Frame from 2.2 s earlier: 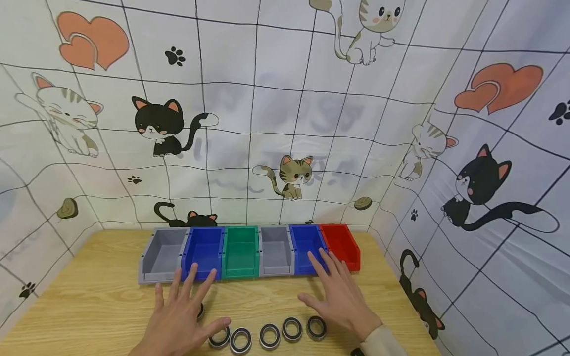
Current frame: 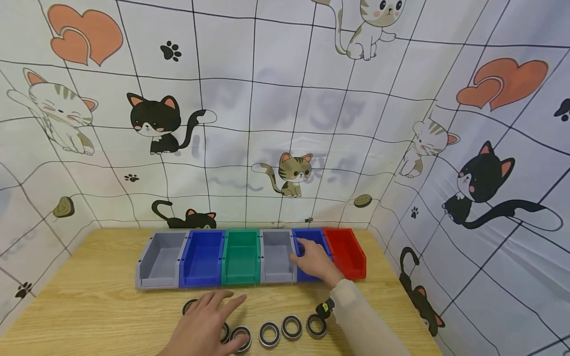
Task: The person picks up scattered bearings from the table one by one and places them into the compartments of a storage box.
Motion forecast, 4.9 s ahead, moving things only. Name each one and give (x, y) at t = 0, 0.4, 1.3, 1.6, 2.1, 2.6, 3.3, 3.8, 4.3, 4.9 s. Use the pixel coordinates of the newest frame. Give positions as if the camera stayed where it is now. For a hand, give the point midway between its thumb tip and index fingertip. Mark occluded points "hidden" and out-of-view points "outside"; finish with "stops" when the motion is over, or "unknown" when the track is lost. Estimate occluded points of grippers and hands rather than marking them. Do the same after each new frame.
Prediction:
multicolored compartment storage box: (253, 257) (256, 265) stops
black and silver ring bearing: (191, 309) (191, 309) (191, 309) (193, 313) (193, 316) (192, 320) (179, 298) (166, 279) (165, 271) (169, 268)
left hand: (252, 318) (231, 319) (202, 324) (201, 326) (201, 325) (206, 324) (193, 299) (177, 277) (173, 269) (176, 268)
right hand: (297, 247) (300, 255) stops

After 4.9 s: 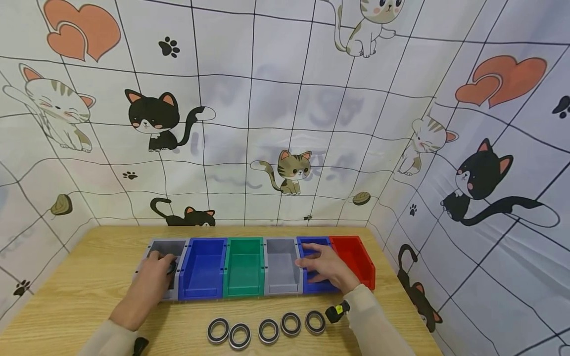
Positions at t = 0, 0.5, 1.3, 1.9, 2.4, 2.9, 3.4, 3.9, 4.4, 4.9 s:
left hand: (175, 266) (173, 266) (175, 264) (212, 283) (231, 315) (234, 332) (232, 338) (232, 338) (231, 338) (230, 334)

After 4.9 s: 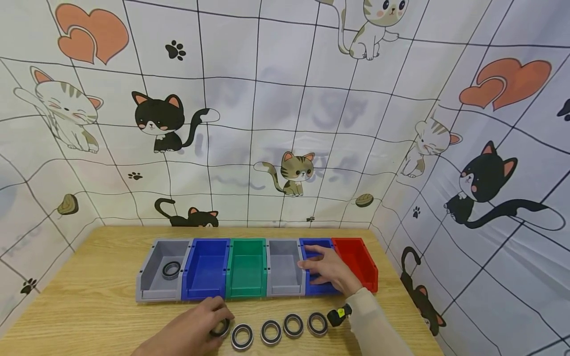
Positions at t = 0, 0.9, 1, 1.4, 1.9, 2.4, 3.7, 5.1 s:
black and silver ring bearing: (219, 326) (212, 305) (211, 302) (208, 290) (208, 279) (211, 272) (214, 270) hidden
left hand: (233, 334) (225, 312) (224, 308) (220, 294) (218, 281) (221, 273) (222, 267) (237, 286)

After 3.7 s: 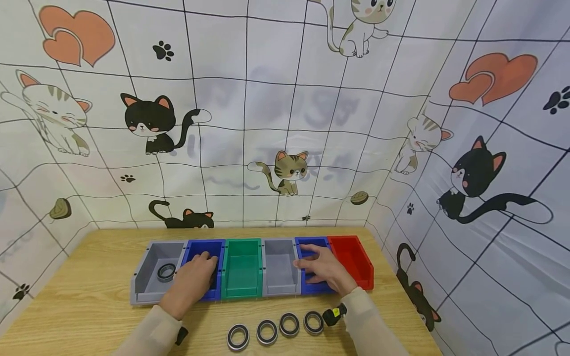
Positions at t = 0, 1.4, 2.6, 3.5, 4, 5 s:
black and silver ring bearing: (238, 337) (238, 337) (239, 337) (239, 338) (238, 336) (239, 317)
left hand: (217, 268) (232, 286) (252, 347) (252, 346) (251, 345) (250, 322)

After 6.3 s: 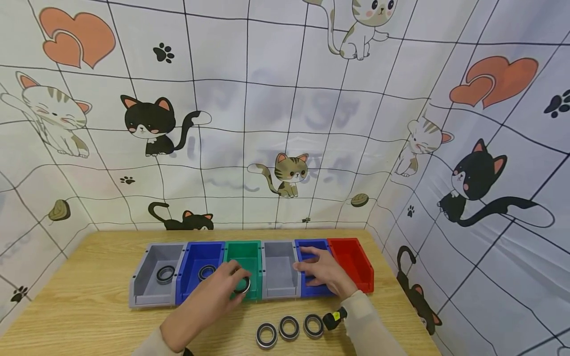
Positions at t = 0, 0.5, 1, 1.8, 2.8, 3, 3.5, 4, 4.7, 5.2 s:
black and silver ring bearing: (241, 284) (243, 275) stops
left hand: (252, 287) (253, 277) (254, 272) (254, 271) (254, 272) (254, 271) (244, 259) (228, 257) (227, 261) (227, 262)

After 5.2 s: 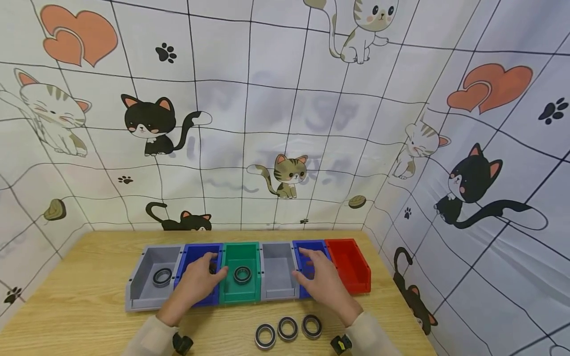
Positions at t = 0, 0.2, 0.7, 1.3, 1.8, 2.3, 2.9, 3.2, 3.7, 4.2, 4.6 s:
black and silver ring bearing: (265, 336) (265, 336) (265, 336) (265, 337) (265, 337) (264, 333) (270, 308) (277, 290) (281, 269) (276, 271) (276, 271)
right hand: (299, 263) (289, 278) (260, 342) (260, 353) (260, 353) (258, 348) (267, 318) (274, 298) (279, 274) stops

